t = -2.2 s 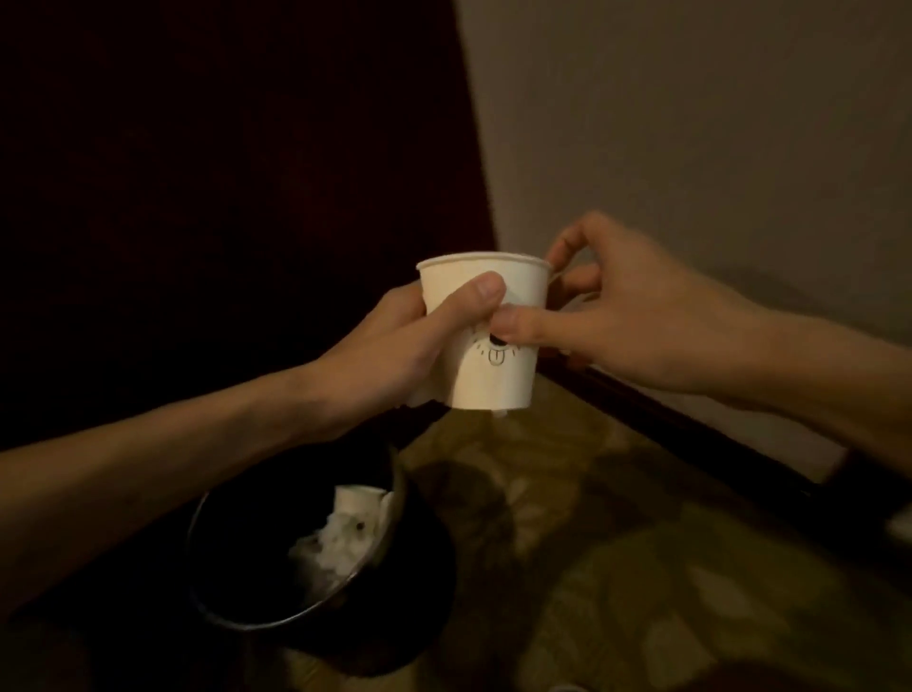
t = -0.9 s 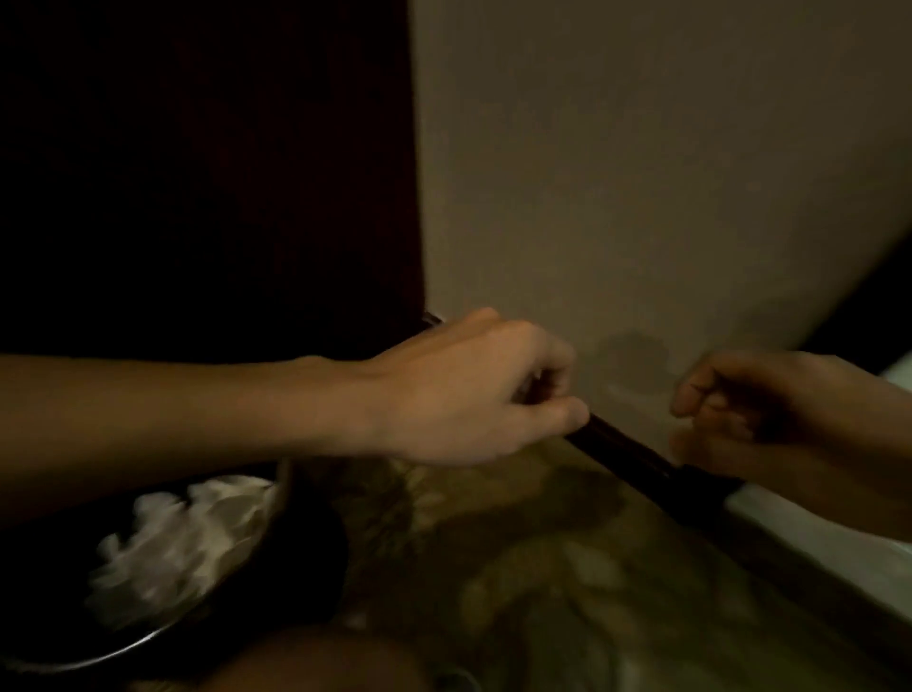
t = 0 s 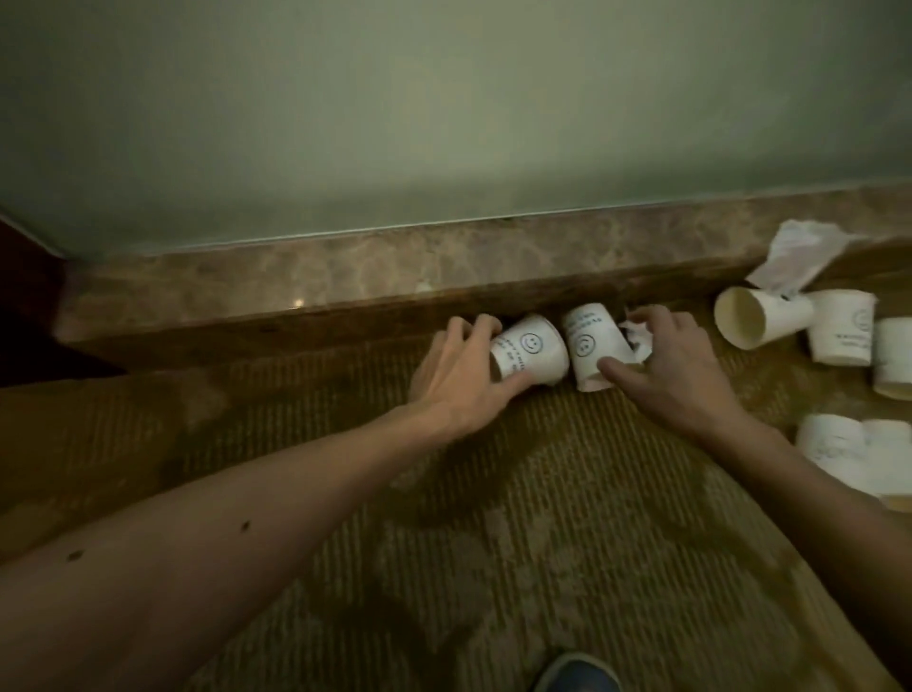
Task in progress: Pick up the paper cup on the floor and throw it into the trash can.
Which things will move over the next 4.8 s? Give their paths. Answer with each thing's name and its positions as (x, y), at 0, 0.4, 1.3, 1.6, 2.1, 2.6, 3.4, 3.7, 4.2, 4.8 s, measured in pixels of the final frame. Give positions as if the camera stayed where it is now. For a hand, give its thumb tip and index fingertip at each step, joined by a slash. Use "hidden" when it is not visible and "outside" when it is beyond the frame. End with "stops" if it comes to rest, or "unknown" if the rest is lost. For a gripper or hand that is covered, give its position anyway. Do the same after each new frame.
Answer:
squashed smiley paper cup: (527, 351) (522, 363) (558, 417) (596, 420) (640, 431) (652, 446) (724, 376) (736, 370) (741, 380) (879, 510)
white smiley paper cup: (596, 345) (590, 346) (665, 440) (712, 430) (734, 415) (744, 429) (824, 370) (834, 364) (840, 382) outside
large crumpled white tissue: (801, 254) (801, 254) (801, 254) (801, 254) (801, 254) (801, 254) (801, 254) (821, 255) (770, 300) hidden
left hand: (533, 372)/(500, 327) (549, 393)/(516, 330) (610, 438)/(562, 385) (634, 407)/(621, 432) (657, 391)/(643, 412) (662, 366)/(648, 347) (801, 288)/(797, 275) (800, 280)/(832, 247) (818, 303)/(760, 291) (892, 390)/(822, 427)
right hand: (598, 364)/(628, 317) (573, 356)/(606, 322) (681, 436)/(627, 415) (738, 428)/(666, 405) (752, 401)/(707, 401) (756, 415)/(711, 420) (847, 346)/(797, 356) (864, 341)/(807, 349) (879, 361)/(813, 366) outside

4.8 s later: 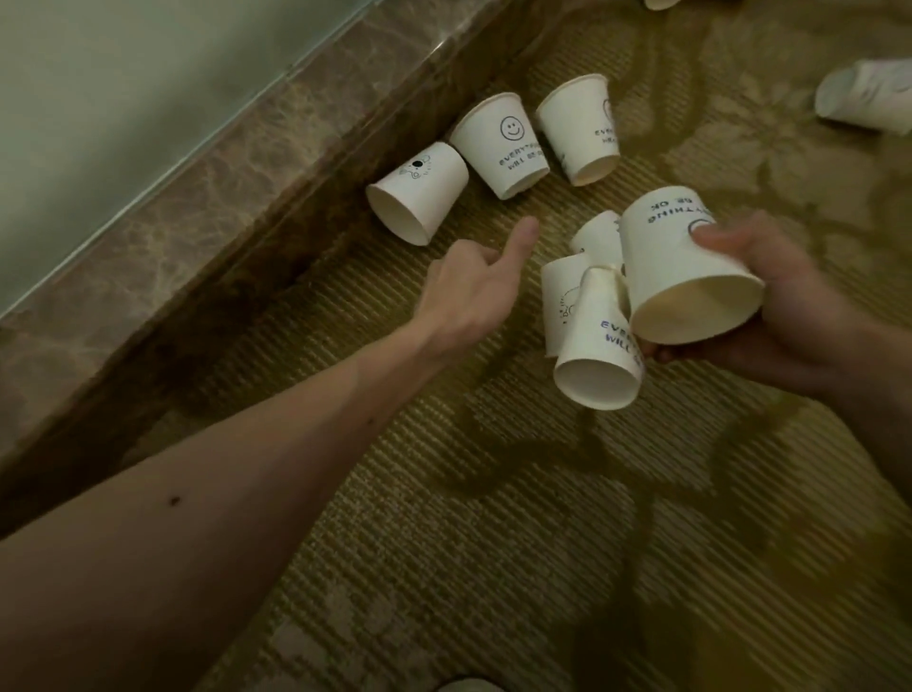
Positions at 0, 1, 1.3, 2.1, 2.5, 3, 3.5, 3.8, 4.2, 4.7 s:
squashed smiley paper cup: (600, 342) outside hidden hidden hidden hidden hidden hidden hidden hidden
white smiley paper cup: (684, 267) (16, 595) hidden hidden hidden hidden hidden hidden hidden hidden
white paper cup with cartoon drawing: (569, 301) (569, 301) (569, 301) (569, 301) (569, 301) (569, 301) (569, 301) (569, 301) (557, 299) (507, 306)
white smiley paper cup: (601, 240) (601, 240) (601, 240) (601, 240) (601, 240) (601, 240) (601, 240) (601, 240) (604, 265) (568, 297)
left hand: (535, 213)/(514, 292) outside unknown
right hand: (695, 239)/(630, 266) outside unknown

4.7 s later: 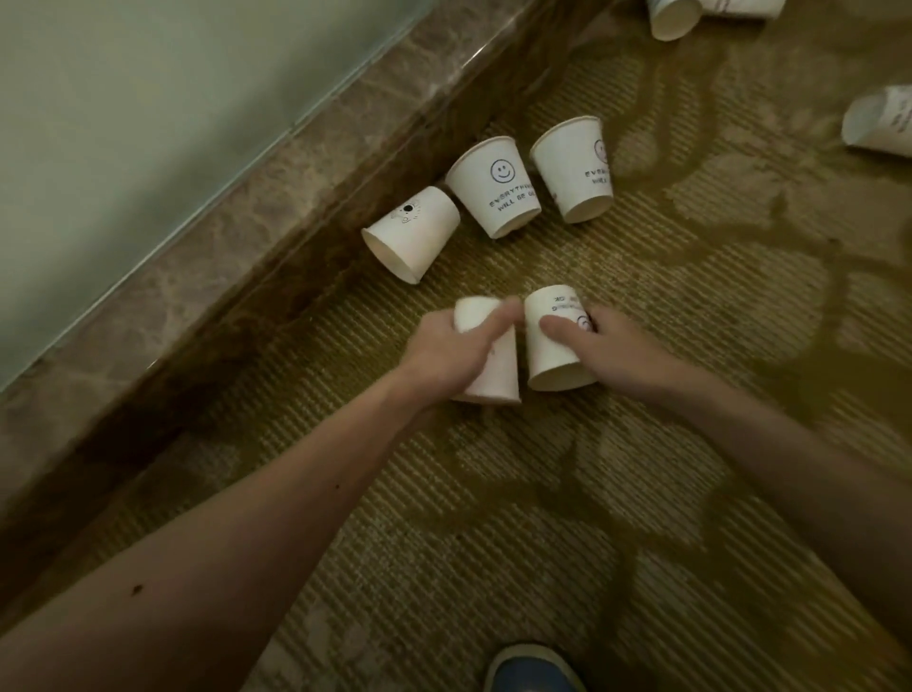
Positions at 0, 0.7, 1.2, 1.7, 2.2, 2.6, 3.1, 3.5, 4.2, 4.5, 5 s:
white paper cup with cartoon drawing: (487, 350) (409, 267) hidden hidden hidden hidden hidden hidden hidden hidden hidden
white smiley paper cup: (559, 338) (504, 278) hidden hidden hidden hidden hidden hidden hidden hidden hidden
white paper cup with animal face: (410, 234) (458, 236) hidden hidden hidden hidden hidden hidden hidden hidden hidden
left hand: (513, 291)/(491, 322) (431, 222)/(417, 250) unknown
right hand: (541, 313)/(554, 324) (492, 246)/(516, 265) unknown

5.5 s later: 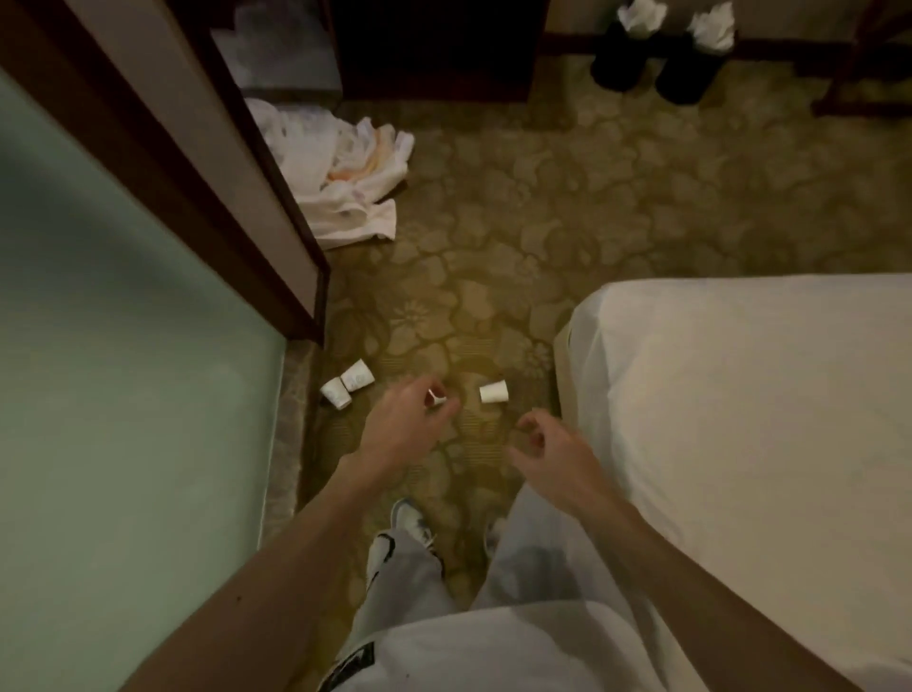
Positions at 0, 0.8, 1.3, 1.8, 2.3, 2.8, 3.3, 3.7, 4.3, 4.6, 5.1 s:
white smiley paper cup: (358, 375) (358, 375) (358, 375) (358, 375) (358, 375) (402, 394) (436, 412) (436, 382) (489, 65) hidden hidden
white smiley paper cup: (435, 398) (435, 398) (435, 398) (420, 428) (424, 416) (440, 415) (448, 417) (450, 389) (572, 98) outside hidden
white paper cup: (493, 392) (493, 392) (465, 401) (434, 416) (441, 404) (458, 405) (465, 405) (476, 376) (683, 124) outside hidden
left hand: (458, 398)/(445, 397) (446, 402)/(441, 380) (440, 417)/(426, 387) (421, 414)/(421, 414) (384, 381)/(368, 357) (416, 394)/(399, 387) (452, 408)/(444, 391) (455, 392)/(445, 371) (559, 106)/(562, 8) unknown
right hand: (498, 448)/(510, 429) (482, 407)/(481, 383) (453, 395)/(457, 389) (427, 402)/(422, 409) (437, 390)/(431, 399) (456, 391)/(449, 400) (463, 391)/(456, 399) (480, 361)/(463, 370) (756, 10)/(651, 70) unknown

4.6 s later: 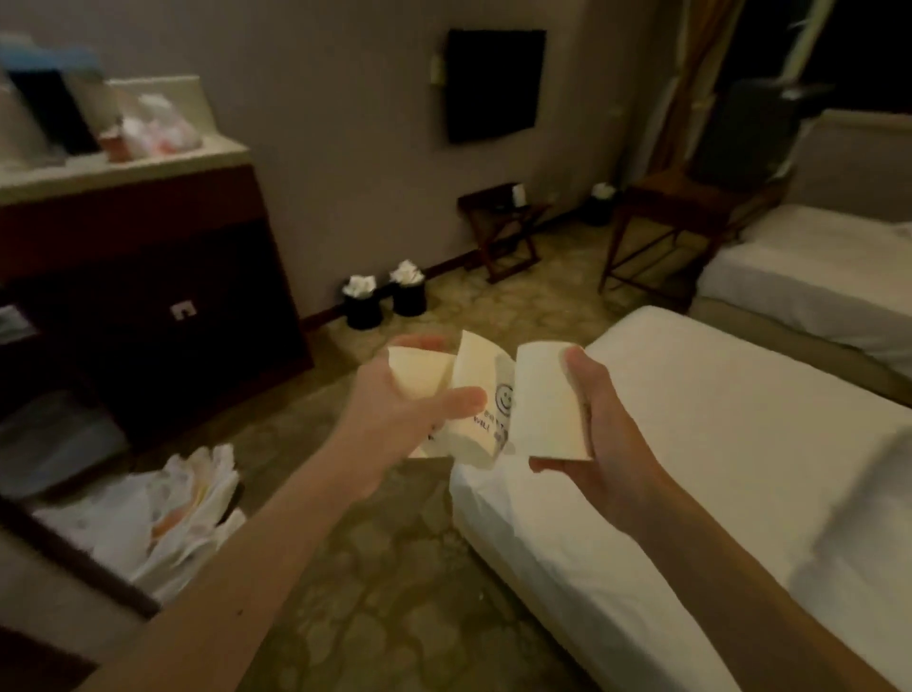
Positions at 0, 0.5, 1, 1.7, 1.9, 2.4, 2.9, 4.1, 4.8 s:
white smiley paper cup: (419, 397) outside hidden hidden hidden hidden hidden hidden hidden
white smiley paper cup: (480, 398) outside hidden hidden hidden hidden hidden hidden hidden
white paper cup: (551, 401) outside hidden hidden hidden hidden hidden hidden hidden
left hand: (487, 403)/(449, 339) outside unknown
right hand: (569, 361)/(530, 370) outside unknown

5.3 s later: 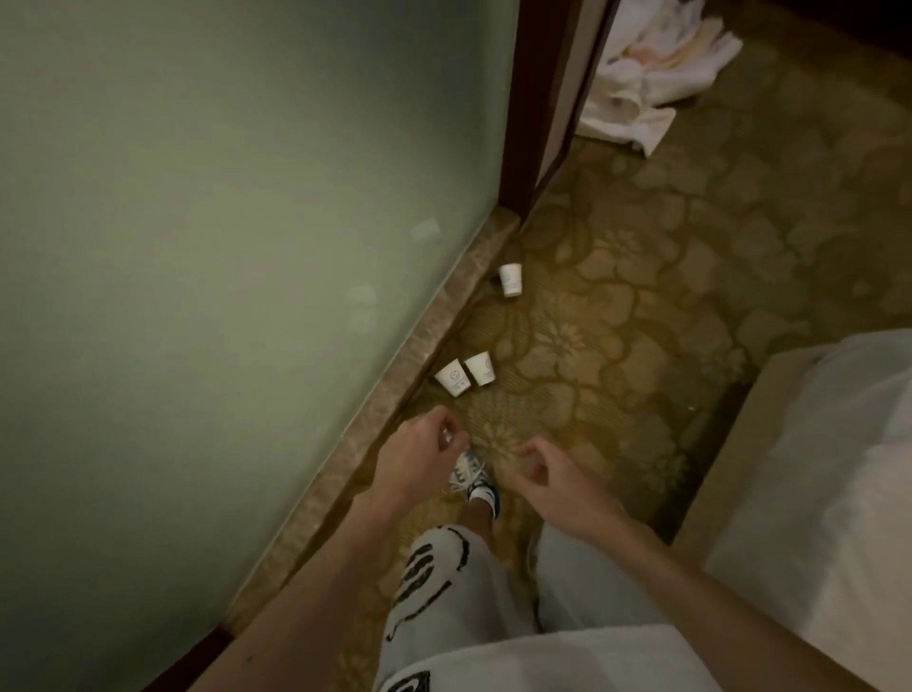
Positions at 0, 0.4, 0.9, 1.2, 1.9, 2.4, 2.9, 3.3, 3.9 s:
white smiley paper cup: (453, 377) (453, 377) (453, 377) (465, 378) (470, 354) (499, 318) (586, 378) (619, 372) (624, 363)
white smiley paper cup: (480, 368) (480, 368) (480, 368) (485, 361) (493, 343) (526, 321) (610, 398) (642, 389) (649, 377)
white smiley paper cup: (510, 280) (510, 280) (510, 280) (510, 280) (509, 277) (549, 301) (640, 393) (671, 376) (675, 365)
white paper cup: hidden (746, 406) (746, 406) (746, 406) (746, 406) (746, 406) (746, 406) (746, 406) (735, 386)
left hand: (466, 426)/(457, 430) (463, 369)/(455, 366) (466, 359)/(460, 350) (480, 347)/(479, 348) (491, 312)/(486, 332) (545, 296)/(544, 273) (644, 384)/(631, 389) (675, 368)/(663, 373) (678, 356)/(666, 361)
right hand: (498, 466)/(510, 452) (495, 384)/(501, 377) (477, 371)/(489, 351) (485, 362)/(489, 350) (503, 283)/(524, 274) (548, 309)/(557, 302) (635, 402)/(640, 397) (702, 390)/(715, 396) (709, 375)/(722, 387)

